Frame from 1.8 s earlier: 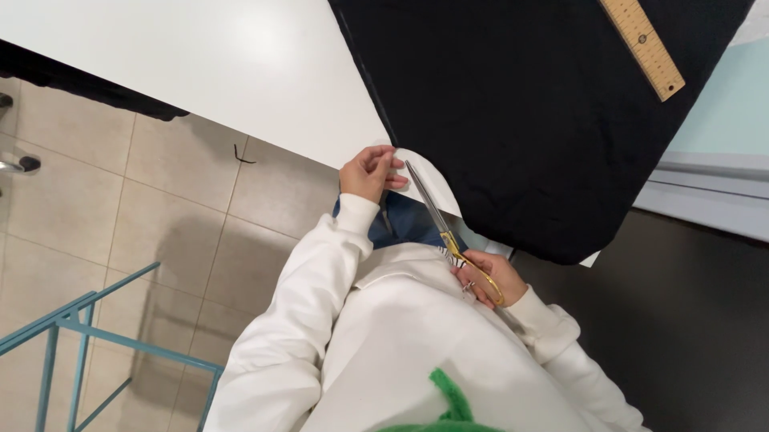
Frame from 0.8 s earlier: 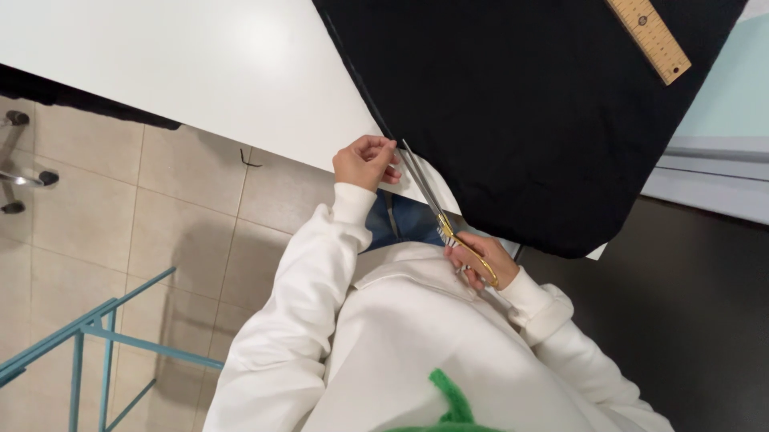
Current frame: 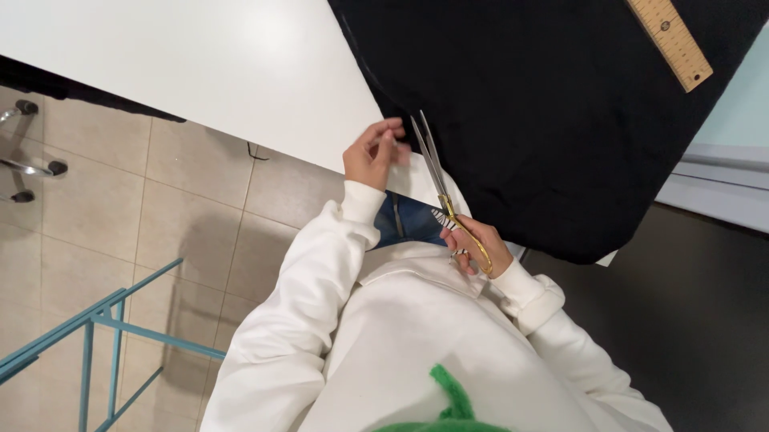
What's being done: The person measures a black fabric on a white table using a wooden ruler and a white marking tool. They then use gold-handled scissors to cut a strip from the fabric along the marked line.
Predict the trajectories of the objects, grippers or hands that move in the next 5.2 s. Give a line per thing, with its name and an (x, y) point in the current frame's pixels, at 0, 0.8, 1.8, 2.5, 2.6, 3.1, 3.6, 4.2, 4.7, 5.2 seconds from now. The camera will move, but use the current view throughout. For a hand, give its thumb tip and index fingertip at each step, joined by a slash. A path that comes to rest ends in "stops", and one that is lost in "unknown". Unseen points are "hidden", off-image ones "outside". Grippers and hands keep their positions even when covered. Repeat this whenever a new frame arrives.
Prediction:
gold-handled scissors: (446, 202) (459, 231) (489, 184) (501, 231) (505, 241) (466, 276) (445, 242) (430, 226) stops
left hand: (391, 134)/(400, 127) (339, 19)/(339, 19) outside (391, 34)/(399, 37) (401, 65)/(410, 66) (400, 154)/(406, 147) (405, 178)/(404, 181) (404, 187)/(407, 187) stops
right hand: (454, 229)/(445, 238) (466, 254)/(465, 258) (490, 216)/(473, 217) (503, 266)/(490, 262) (506, 278)/(494, 271) (475, 311)/(470, 306) (450, 276)/(445, 273) (432, 258)/(431, 258) stops

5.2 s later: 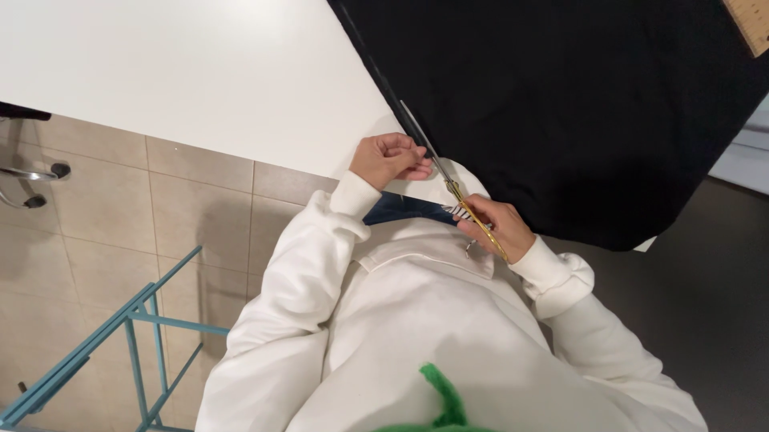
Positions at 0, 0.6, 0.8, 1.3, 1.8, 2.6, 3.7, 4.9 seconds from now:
gold-handled scissors: (453, 188) (453, 191) (454, 193) (450, 183) (451, 186) (450, 185) (458, 190) (448, 172)
left hand: (418, 150)/(422, 152) (419, 150)/(422, 154) (418, 151)/(421, 154) (422, 154)/(425, 156) (411, 154)/(412, 159) (413, 145)/(411, 151) (428, 155)/(431, 158) (434, 166)/(435, 168)
right hand: (457, 224)/(459, 218) (456, 227)/(464, 222) (455, 229)/(463, 221) (450, 222)/(460, 215) (449, 229)/(463, 219) (448, 224)/(465, 217) (458, 222)/(468, 227) (451, 203)/(453, 206)

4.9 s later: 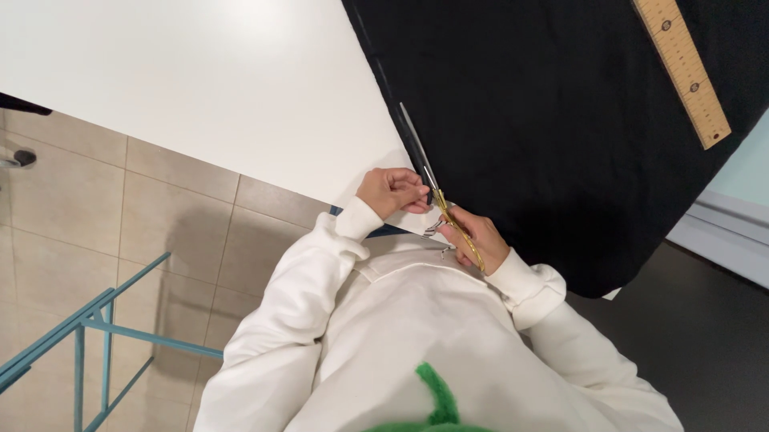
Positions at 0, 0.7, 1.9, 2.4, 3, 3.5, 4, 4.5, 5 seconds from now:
gold-handled scissors: (439, 197) (439, 192) (432, 168) (429, 162) (428, 149) (423, 134) (436, 150) (434, 139) (438, 139)
thin black fabric strip: (424, 184) (430, 196) (430, 199) (430, 198) (430, 197) (428, 190) (424, 147) (416, 141) (425, 142)
left hand: (425, 189)/(425, 190) (428, 204)/(430, 207) (435, 223)/(433, 228) (432, 229)/(434, 232) (437, 235)/(435, 235) (439, 235)/(434, 235) (407, 86)/(404, 90) (400, 81)/(400, 87) (410, 92)/(410, 100)
right hand: (439, 227)/(440, 229) (440, 221)/(442, 227) (435, 196)/(442, 210) (431, 189)/(443, 207) (427, 175)/(440, 194) (422, 164)/(438, 182) (435, 180)/(443, 188) (437, 164)/(445, 184) (438, 168)/(447, 181)

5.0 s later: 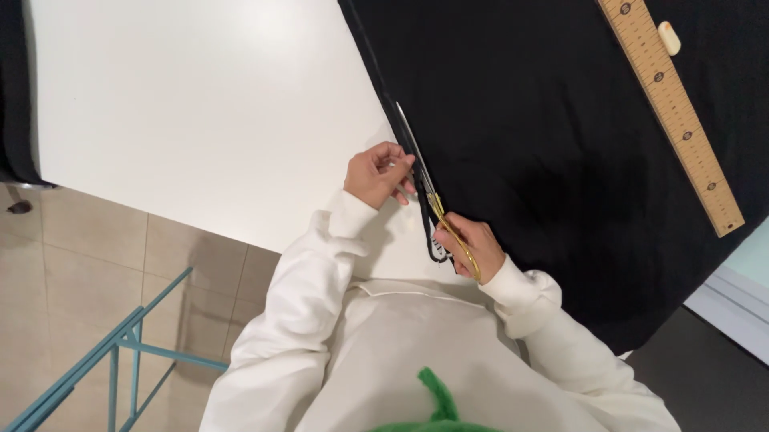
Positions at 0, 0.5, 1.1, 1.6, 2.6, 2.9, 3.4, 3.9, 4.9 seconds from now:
gold-handled scissors: (435, 203) (433, 193) (432, 180) (431, 167) (426, 145) (424, 135) (417, 112) (413, 89) (408, 67)
thin black fabric strip: (423, 206) (428, 212) (429, 203) (427, 191) (427, 195) (427, 192) (430, 200) (431, 197) (406, 124)
left hand: (409, 160)/(409, 165) (416, 168)/(416, 170) (419, 174)/(419, 176) (422, 182)/(419, 181) (425, 196)/(420, 197) (425, 197)/(421, 200) (427, 200)/(422, 203) (428, 203)/(424, 206) outside/(370, 8)
right hand: (435, 232)/(443, 242) (433, 222)/(439, 229) (433, 208)/(438, 219) (431, 196)/(435, 205) (426, 172)/(437, 194) (424, 164)/(437, 184) (418, 140)/(429, 164) (415, 116)/(426, 145) (406, 97)/(420, 122)

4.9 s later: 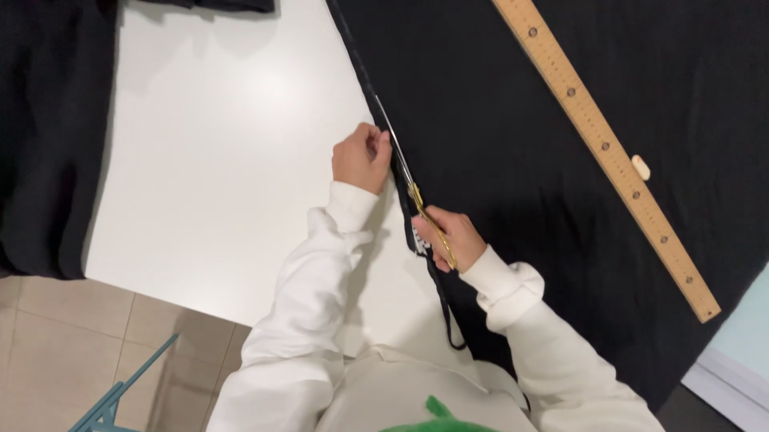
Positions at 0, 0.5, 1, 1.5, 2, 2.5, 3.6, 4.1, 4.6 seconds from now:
gold-handled scissors: (415, 193) (414, 165) (410, 140) (408, 126) (404, 114) (400, 86) (398, 50) (394, 25) (392, 7)
thin black fabric strip: (412, 240) (413, 215) (418, 197) (414, 187) (414, 182) (414, 171) (408, 131) (405, 115) (397, 90)
left hand: (388, 133)/(381, 142) (393, 128)/(390, 135) (391, 114)/(388, 120) (392, 114)/(391, 117) (395, 115)/(391, 116) (395, 109)/(390, 110) outside/(374, 11) outside/(373, 4) outside
right hand: (413, 221)/(424, 238) (415, 188)/(420, 207) (410, 163)/(421, 184) (407, 150)/(419, 172) (404, 138)/(415, 161) (400, 109)/(402, 133) (401, 70)/(402, 100) (396, 50)/(403, 81) (395, 32)/(401, 65)

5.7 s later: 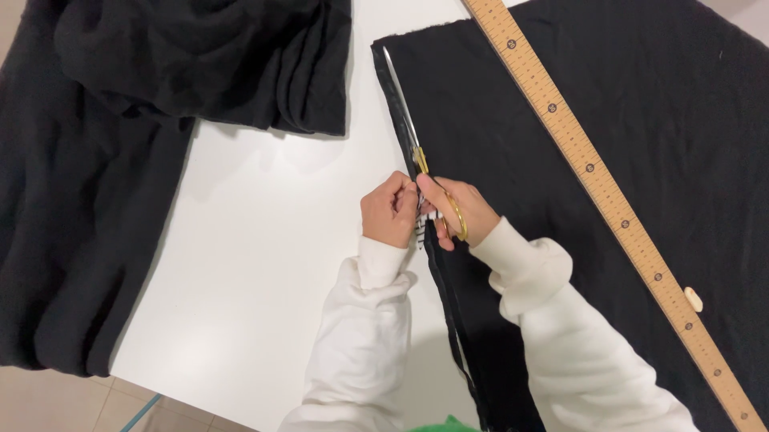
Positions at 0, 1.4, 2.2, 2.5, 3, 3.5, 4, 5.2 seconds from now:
gold-handled scissors: (419, 160) (409, 126) (394, 114) (395, 113) (391, 106) (520, 187) (409, 209) outside
thin black fabric strip: (431, 262) (430, 253) (424, 255) (425, 256) (429, 260) (385, 277) (383, 285) (362, 279)
left hand: (413, 186)/(409, 199) (412, 196)/(410, 212) (405, 206)/(403, 221) (408, 207)/(407, 220) (410, 211)/(401, 224) (281, 193)/(290, 197) (274, 197)/(271, 189) (542, 297)/(545, 255)
right hand: (422, 177)/(419, 208) (410, 141)/(421, 181) (397, 122)/(406, 172) (395, 124)/(407, 172) (388, 118)/(402, 158) (500, 218)/(503, 232) (394, 240)/(422, 239) outside

